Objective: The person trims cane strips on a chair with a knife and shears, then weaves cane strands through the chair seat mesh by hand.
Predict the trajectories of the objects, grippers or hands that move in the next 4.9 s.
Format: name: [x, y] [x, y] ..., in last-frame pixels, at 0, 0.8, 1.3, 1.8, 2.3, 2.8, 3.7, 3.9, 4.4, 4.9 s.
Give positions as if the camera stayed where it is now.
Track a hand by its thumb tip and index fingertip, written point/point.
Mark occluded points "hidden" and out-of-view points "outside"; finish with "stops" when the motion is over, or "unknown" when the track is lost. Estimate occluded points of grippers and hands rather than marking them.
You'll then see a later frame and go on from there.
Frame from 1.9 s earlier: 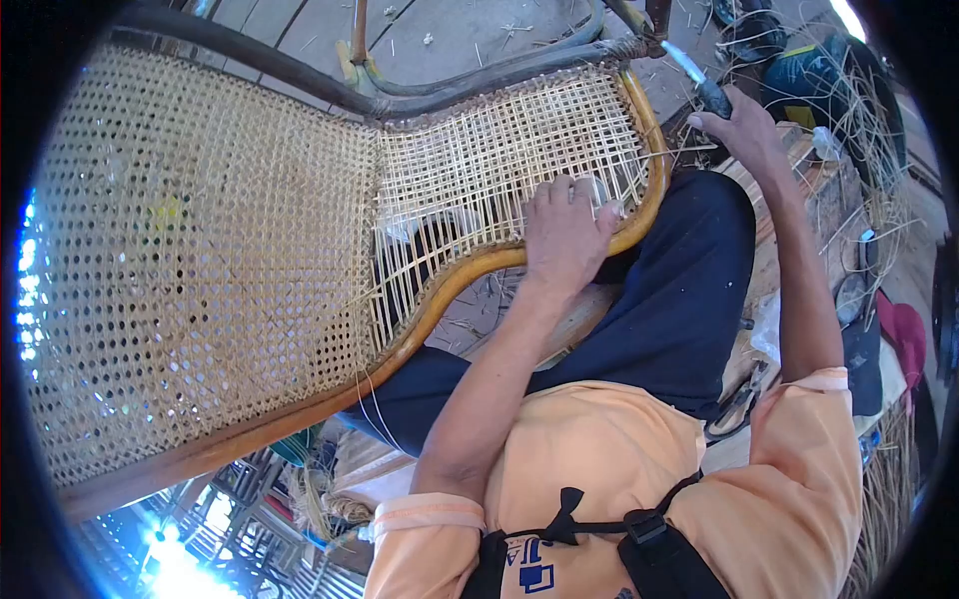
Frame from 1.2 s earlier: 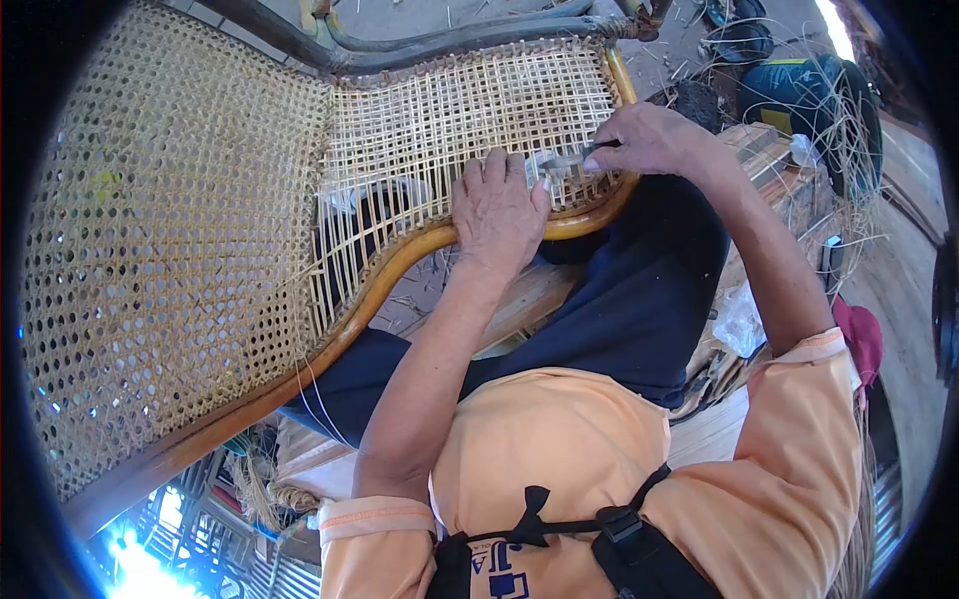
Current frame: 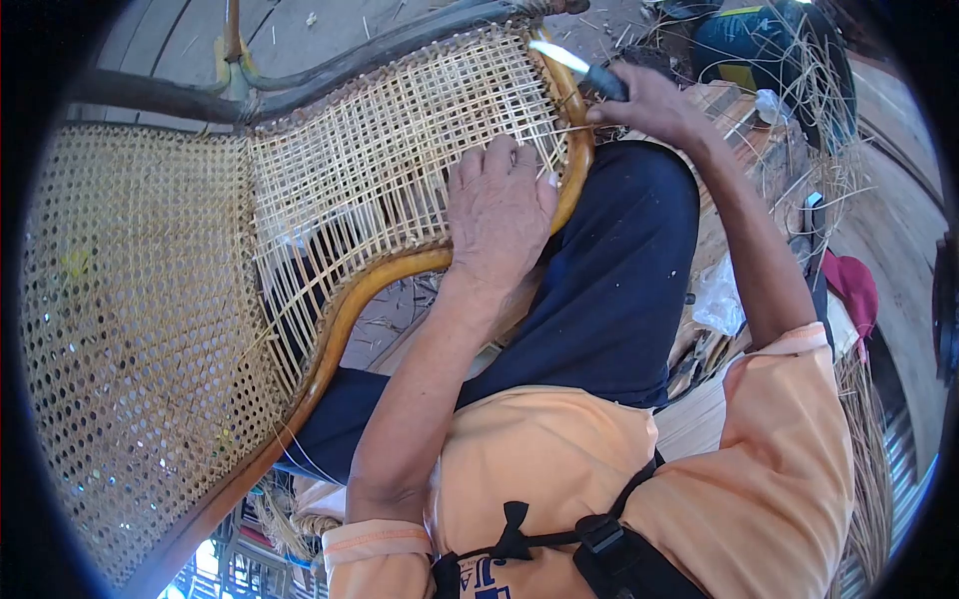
dark-handled knife: [587, 72] [582, 81] [627, 55] [462, 192] [408, 156] [478, 119] hidden hidden hidden hidden
long pale cane strand: [427, 195] [428, 182] [416, 183] [391, 211] [391, 211] [391, 211] [391, 211] [400, 202] [392, 212] [411, 207]
left hand: [542, 180]/[524, 158] [573, 169]/[554, 142] [590, 196]/[580, 152] [463, 305]/[465, 269] [370, 255]/[370, 224] [371, 254]/[383, 225] [504, 247]/[494, 223] [515, 240]/[498, 225] [528, 234]/[498, 215] [523, 245]/[501, 215]
right hand: [589, 117]/[608, 92] [593, 122]/[593, 105] [627, 94]/[642, 79] [475, 193]/[496, 172] [419, 146]/[445, 143] [486, 107]/[517, 103] [661, 190]/[655, 175] [576, 140]/[564, 131] [581, 140]/[566, 130] [622, 103]/[619, 95]

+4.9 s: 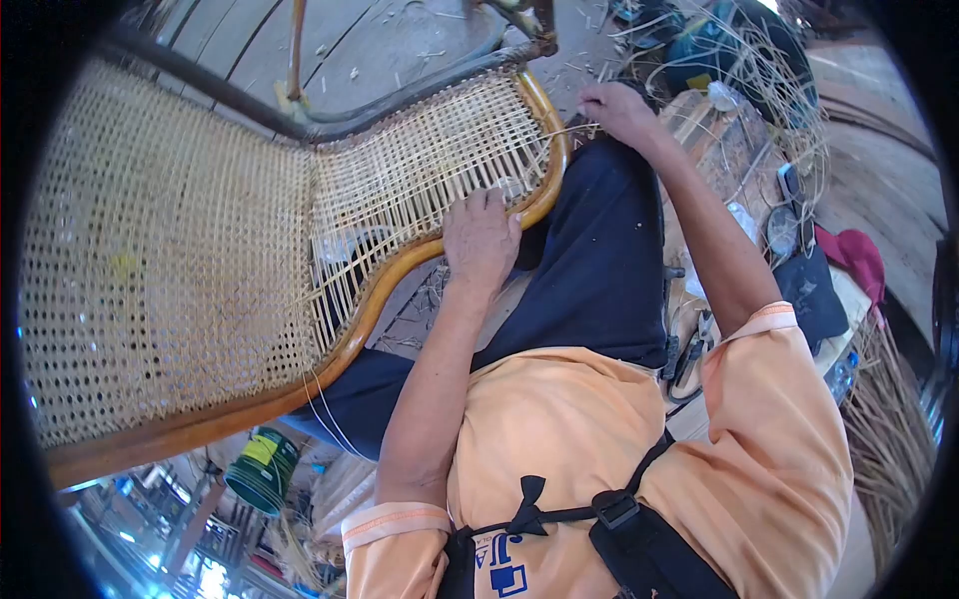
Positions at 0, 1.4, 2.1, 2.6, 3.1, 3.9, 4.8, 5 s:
large black-handled shears: [689, 356] [675, 233] [613, 163] [612, 170] [696, 210] [672, 348] stops
long pale cane strand: [435, 202] [419, 214] [422, 214] [422, 219] [417, 224] [431, 222] [415, 215] [410, 223]
short thin cane strip: hidden hidden hidden hidden hidden [753, 125] [604, 120] [588, 123]
left hand: [516, 217]/[498, 196] [531, 140]/[532, 136] [537, 133]/[533, 130] [539, 132]/[537, 133] [516, 127]/[519, 122] [550, 149]/[550, 143] [541, 138]/[536, 142] [538, 138]/[535, 143]
right hand: [581, 110]/[580, 106] [653, 186]/[652, 225] [566, 133]/[593, 165] [562, 137]/[597, 167] [682, 182]/[686, 212] [758, 142]/[762, 136] [629, 137]/[628, 127] [612, 132]/[611, 128]

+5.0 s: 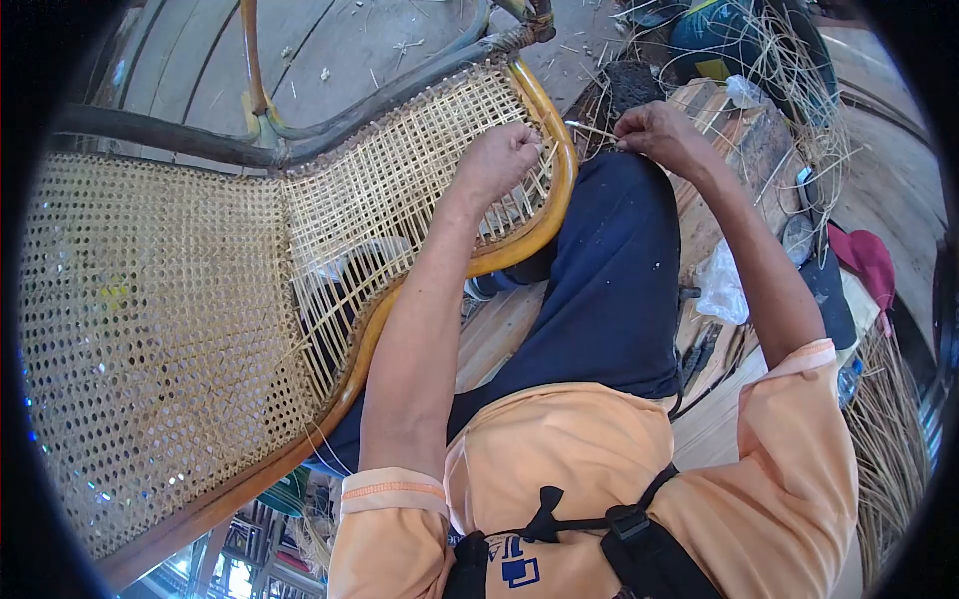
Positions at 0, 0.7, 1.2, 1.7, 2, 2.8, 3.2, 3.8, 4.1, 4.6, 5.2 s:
long pale cane strand: [397, 250] [398, 250] [408, 251] [410, 240] [399, 247] [409, 246] [414, 241] [413, 239] [406, 239] [403, 257] [403, 256]
short thin cane strip: [595, 130] [574, 141] [572, 144] [789, 147] hidden hidden hidden hidden hidden hidden hidden
left hand: [536, 149]/[533, 153] [537, 150]/[531, 158] [536, 151]/[532, 158] [541, 150]/[534, 158] [535, 153]/[530, 158] [533, 151]/[532, 152] [535, 148]/[531, 147] [523, 137]/[516, 136] [549, 178]/[532, 160] [541, 199]/[532, 171] [519, 222]/[515, 205]
right hand: [623, 142]/[622, 135] [606, 146]/[601, 138] [601, 147]/[599, 139] [789, 159]/[783, 156] [730, 144]/[719, 111] [569, 166]/[553, 141] [570, 165]/[558, 134] [580, 151]/[556, 134] [579, 159]/[555, 146] [565, 166]/[558, 156] [762, 263]/[753, 261]

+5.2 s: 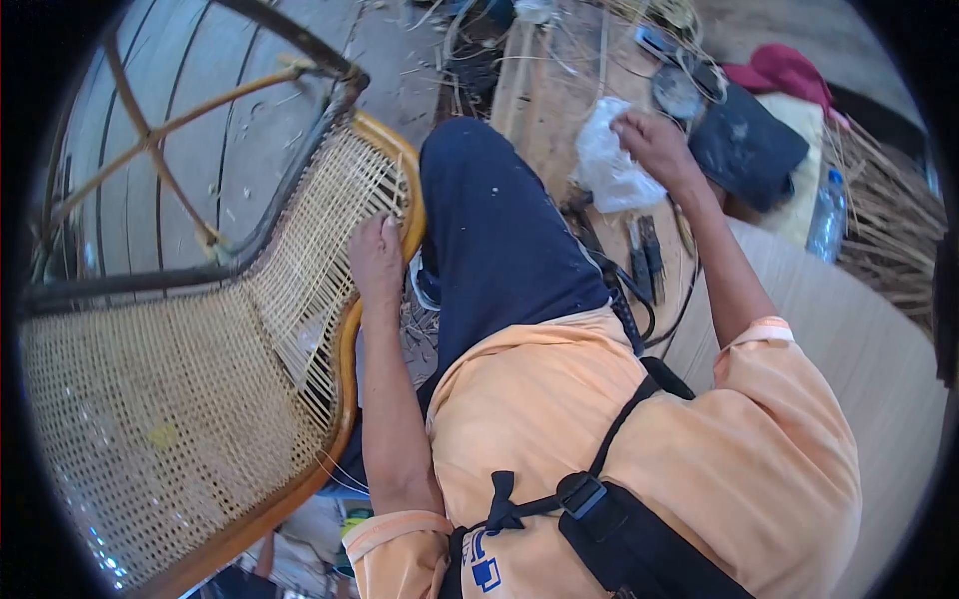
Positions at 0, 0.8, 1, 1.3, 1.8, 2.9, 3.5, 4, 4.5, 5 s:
dark-handled knife: [637, 261] [648, 237] [596, 214] [419, 192] [389, 149] [381, 144] [350, 135] [379, 161] [386, 165] [377, 166]
left hand: [388, 226]/[385, 216] [395, 250]/[388, 237] [399, 253]/[392, 239] [414, 258]/[383, 233] [352, 204]/[350, 193] [358, 176]/[367, 173] [357, 263]/[345, 249] [368, 257]/[353, 248] stops
right hand: [613, 129]/[611, 134] [639, 225]/[636, 219] [585, 165]/[571, 175] [434, 221]/[424, 183] [401, 152]/[405, 140] [383, 146]/[400, 137] [359, 152]/[374, 136] [382, 163]/[390, 149] [390, 164]/[395, 152] [381, 167]/[386, 151]

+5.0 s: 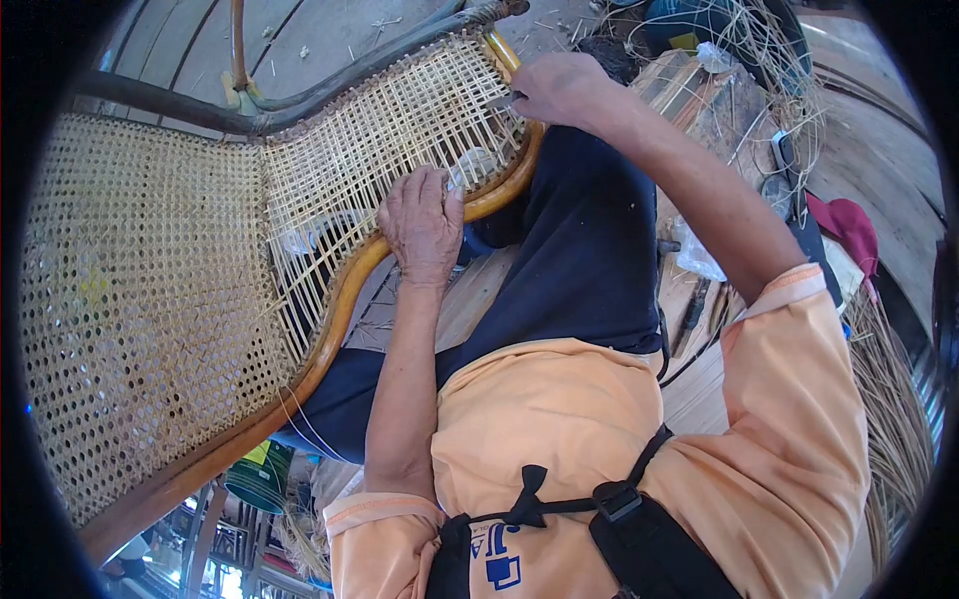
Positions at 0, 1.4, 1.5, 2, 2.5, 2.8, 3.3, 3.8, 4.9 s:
dark-handled knife: [511, 100] [496, 98] [493, 98] [493, 104] [503, 106] [485, 102] [482, 93] [478, 97] [450, 321]
long pale cane strand: [375, 211] [375, 211] [375, 211] [375, 211] [375, 211] [375, 213] [371, 206] [370, 212] [386, 231]
left hand: [456, 192]/[439, 172] [512, 140]/[478, 128] [515, 143]/[480, 131] [515, 167]/[487, 151] [512, 155]/[480, 143] [502, 142]/[469, 137] [508, 144]/[467, 135] [440, 309]/[434, 297] [417, 273]/[462, 273]
right hand: [520, 105]/[530, 92] [504, 98]/[515, 83] [499, 98]/[508, 81] [516, 108]/[507, 86] [523, 105]/[515, 87] [504, 103]/[509, 87] [502, 87]/[504, 73] [501, 116]/[506, 91] [476, 320]/[470, 291]

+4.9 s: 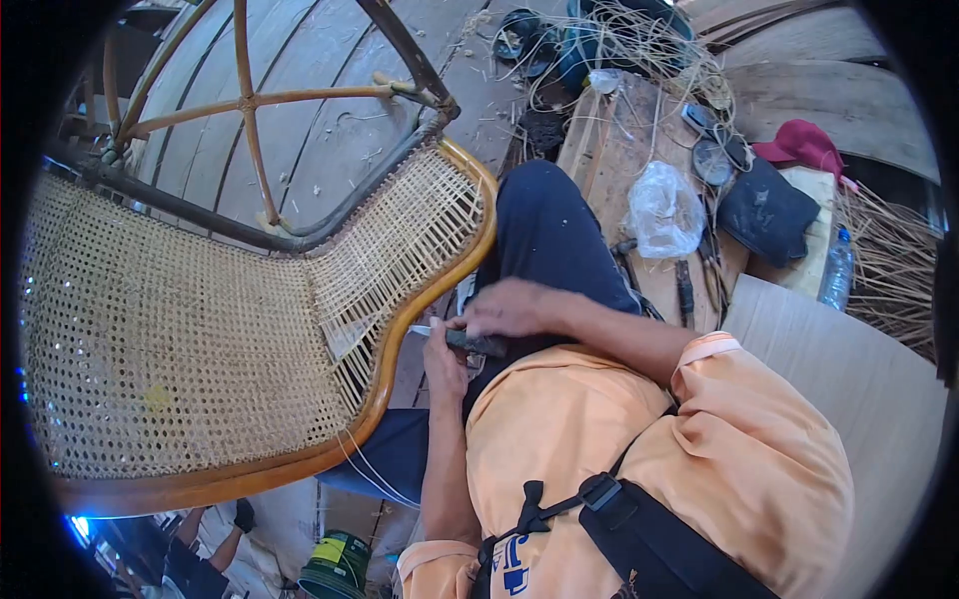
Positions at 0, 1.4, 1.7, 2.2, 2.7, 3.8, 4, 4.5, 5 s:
dark-handled knife: [454, 338] [412, 327] [390, 344] [414, 323] [595, 218] [661, 258] [661, 258] [661, 258] hidden
long pale cane strand: [402, 294] [401, 290] [407, 284] [418, 266] [413, 274] stops
left hand: [430, 320]/[465, 315] [432, 321]/[439, 325] [405, 335]/[411, 336] [426, 322]/[436, 325] [617, 229]/[611, 221] [610, 274]/[612, 245] [609, 271]/[611, 243] [604, 268]/[610, 242] [599, 260]/[601, 233]
right hand: [473, 334]/[469, 320] [482, 191]/[480, 189] [493, 186]/[487, 182] [530, 111]/[532, 111] [592, 278]/[587, 251] [645, 91]/[647, 91] [631, 75]/[632, 73] [550, 109]/[543, 102] [479, 45]/[484, 39]

